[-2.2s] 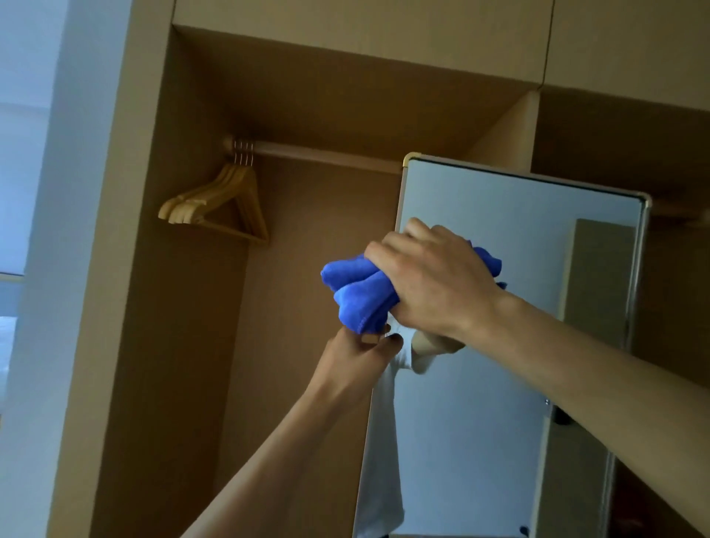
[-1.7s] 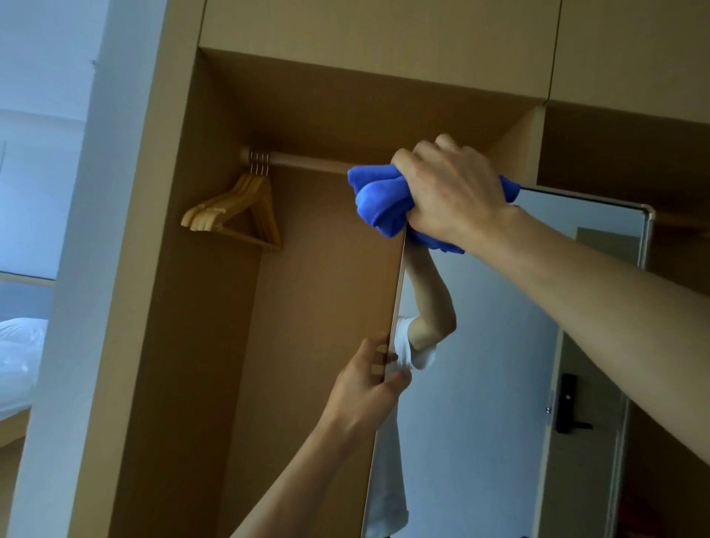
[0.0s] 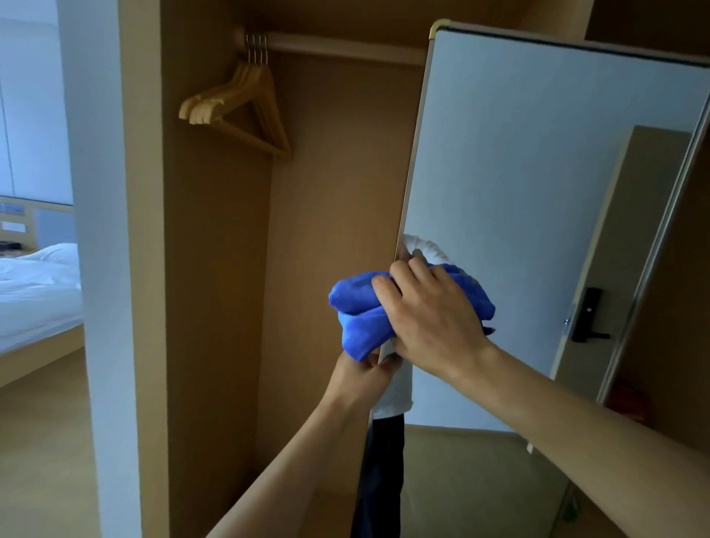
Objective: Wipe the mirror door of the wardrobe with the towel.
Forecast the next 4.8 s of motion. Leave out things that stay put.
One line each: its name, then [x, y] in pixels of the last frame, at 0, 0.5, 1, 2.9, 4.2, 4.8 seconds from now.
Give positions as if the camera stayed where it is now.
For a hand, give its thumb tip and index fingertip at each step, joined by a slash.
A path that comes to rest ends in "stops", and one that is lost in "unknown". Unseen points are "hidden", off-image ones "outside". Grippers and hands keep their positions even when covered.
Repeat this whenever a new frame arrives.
blue towel: [388, 307] [391, 282] [379, 352] [357, 443] [369, 466] outside
framed mirror door: [521, 277] [519, 282] [509, 289] [466, 349] [477, 372] [490, 399]
left hand: [399, 355]/[391, 339] [391, 368]/[390, 336] [390, 395]/[394, 384] [365, 501]/[362, 480] outside/[360, 521] outside
right hand: [411, 311]/[397, 300] [411, 290]/[400, 271] [403, 351]/[387, 342] [374, 451]/[363, 427] [386, 475]/[369, 436] outside/[370, 504]

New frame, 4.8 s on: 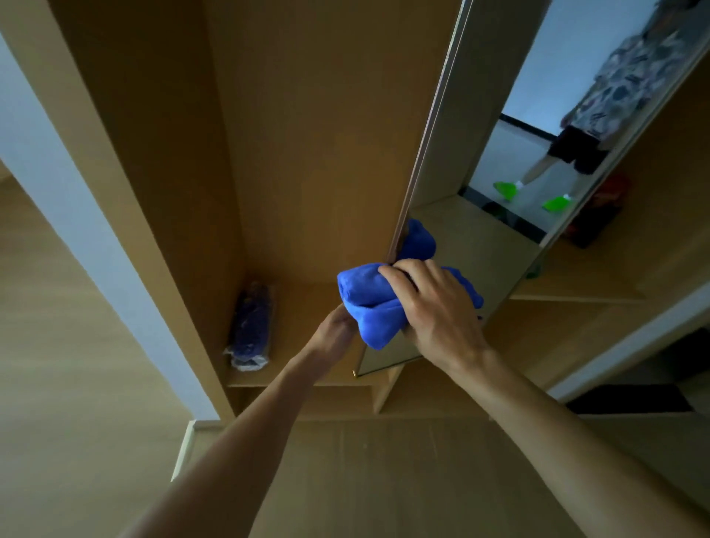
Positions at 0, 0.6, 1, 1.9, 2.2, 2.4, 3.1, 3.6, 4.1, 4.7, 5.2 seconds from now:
blue towel: [388, 302] [392, 269] [392, 310] [385, 344] [398, 324] [396, 327] [396, 339] [373, 377] [375, 364] [363, 388] [370, 394]
framed mirror door: [521, 166] [523, 156] [507, 159] [486, 197] [492, 195] [488, 200] [471, 227] [450, 246] [452, 248] [440, 265] [445, 270]
left hand: [367, 317]/[378, 311] [368, 308]/[377, 300] [342, 280]/[375, 292] [343, 264]/[379, 292] [351, 273]/[382, 298] [349, 273]/[381, 297] [352, 282]/[380, 305] [347, 288]/[376, 305] [350, 292]/[378, 312] [352, 297]/[377, 313] [361, 325]/[370, 318]
right hand: [411, 311]/[390, 272] [417, 271]/[406, 234] [399, 315]/[392, 281] [381, 357]/[371, 326] [382, 327]/[381, 297] [379, 331]/[380, 300] [371, 345]/[377, 315] [376, 383]/[361, 360] [373, 364]/[371, 336] [370, 402]/[359, 366] [369, 400]/[357, 371]

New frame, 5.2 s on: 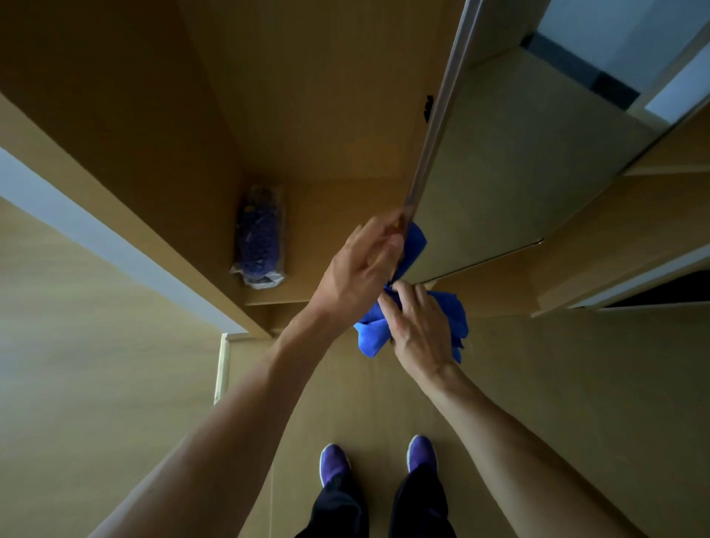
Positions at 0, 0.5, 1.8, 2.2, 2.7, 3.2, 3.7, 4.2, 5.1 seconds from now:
blue towel: [405, 322] [408, 320] [395, 313] [413, 305] [435, 296] [437, 293] [510, 282] [491, 287] [534, 280]
framed mirror door: [538, 128] [540, 131] [524, 129] [514, 131] [503, 129] [498, 120] [495, 121] [477, 121] [467, 118]
left hand: [389, 237]/[402, 225] [388, 228]/[394, 229] [384, 239]/[387, 243] [386, 236]/[388, 243] [380, 216]/[378, 228] [378, 215]/[378, 232] [383, 213]/[381, 229] [372, 219]/[370, 227] [371, 227]/[365, 223]
right hand: [403, 328]/[386, 294] [421, 335]/[413, 307] [397, 300]/[378, 297] [416, 292]/[400, 289] [442, 279]/[425, 278] [441, 279]/[430, 276] [515, 270]/[502, 264] [500, 271]/[485, 266] [542, 268]/[531, 262]

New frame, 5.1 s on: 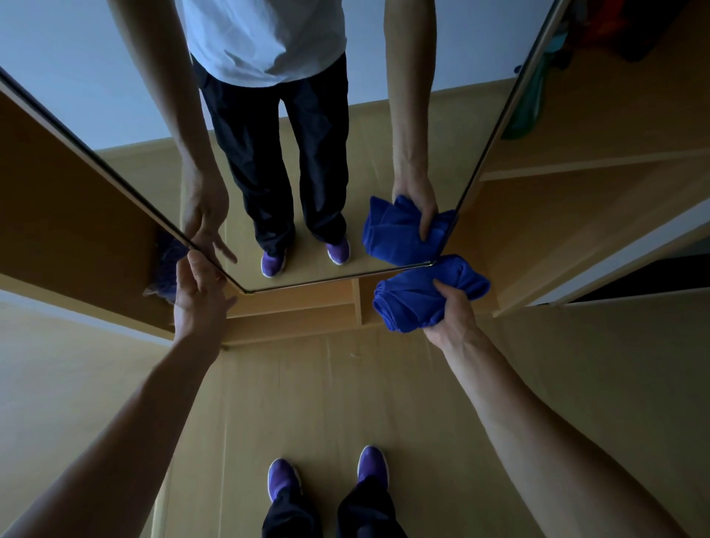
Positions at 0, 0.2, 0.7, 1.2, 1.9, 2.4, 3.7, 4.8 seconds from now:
blue towel: [424, 294] [381, 297] [310, 311] [287, 311] [400, 294] [448, 284] [469, 260] [484, 268]
framed mirror door: [305, 128] [300, 137] [312, 128] [318, 119] [327, 111] [297, 100] outside outside
left hand: [195, 256]/[205, 249] [191, 255]/[209, 254] [189, 249]/[211, 251] [200, 253]/[215, 262] [218, 263]/[235, 268] [316, 304]/[299, 289] [470, 178]/[502, 134] [468, 201]/[486, 179]
right hand: [427, 281]/[424, 274] [387, 285]/[382, 275] [314, 294]/[310, 286] [292, 297]/[284, 292] [403, 281]/[405, 277] [447, 271]/[455, 263] [471, 250]/[465, 241] [486, 248]/[483, 247]

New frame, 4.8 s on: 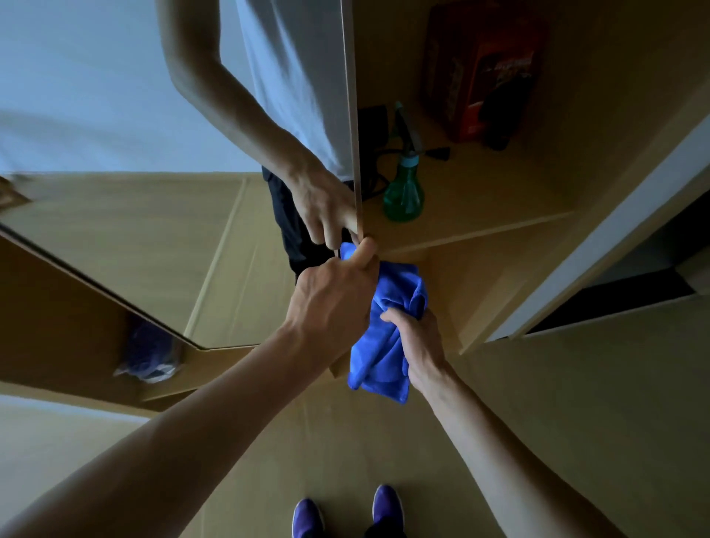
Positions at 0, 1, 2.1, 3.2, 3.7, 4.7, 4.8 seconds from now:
blue towel: [386, 329] [390, 305] [395, 286] [406, 102] [408, 197] [420, 71] outside
framed mirror door: [200, 161] [123, 97] outside outside outside hidden hidden
left hand: [350, 287]/[362, 269] [353, 193]/[360, 193] [355, 54]/[355, 64] outside outside unknown
right hand: [385, 314]/[385, 312] [384, 286]/[386, 282] [389, 257]/[398, 263] [411, 47]/[411, 57] [395, 155]/[414, 176] outside/[443, 14] outside

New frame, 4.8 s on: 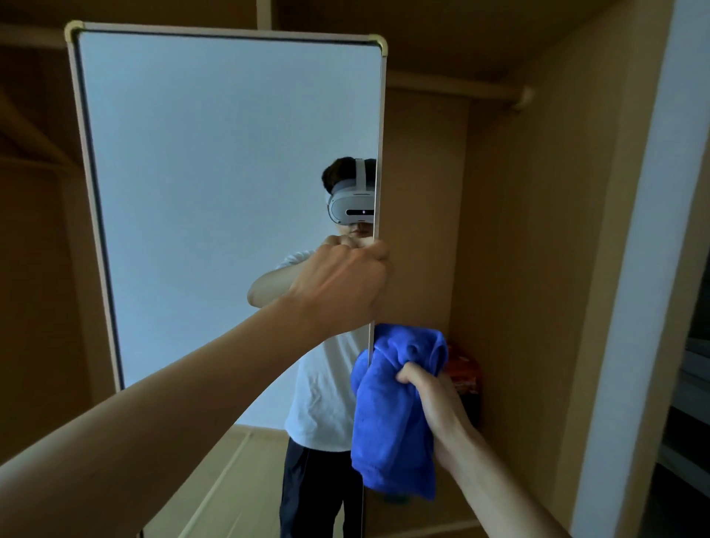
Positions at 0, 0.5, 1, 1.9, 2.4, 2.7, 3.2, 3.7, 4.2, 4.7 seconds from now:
blue towel: [398, 407] [398, 324] [400, 341] [405, 300] [403, 204] [404, 220] [409, 166] [410, 87] [420, 62] [316, 59]
framed mirror door: [235, 283] [238, 270] [238, 269] [233, 244] [230, 225] [235, 216] [234, 215] [232, 211] [233, 201] [225, 198]
left hand: [377, 273]/[375, 275] [374, 221]/[378, 224] [370, 218]/[377, 219] [363, 173]/[389, 156] [370, 135]/[392, 92] [350, 60]/[349, 8] [337, 46]/[345, 18] [342, 54]/[345, 22] [228, 10]/[228, 17] [183, 12]/[197, 19]
right hand: [395, 379]/[407, 388] [398, 299]/[395, 299] [396, 315]/[398, 319] [398, 276]/[404, 281] [402, 170]/[392, 173] [401, 194]/[387, 198] [404, 136]/[399, 140] [403, 56]/[416, 55] [391, 39]/[409, 32] [284, 19]/[305, 22]

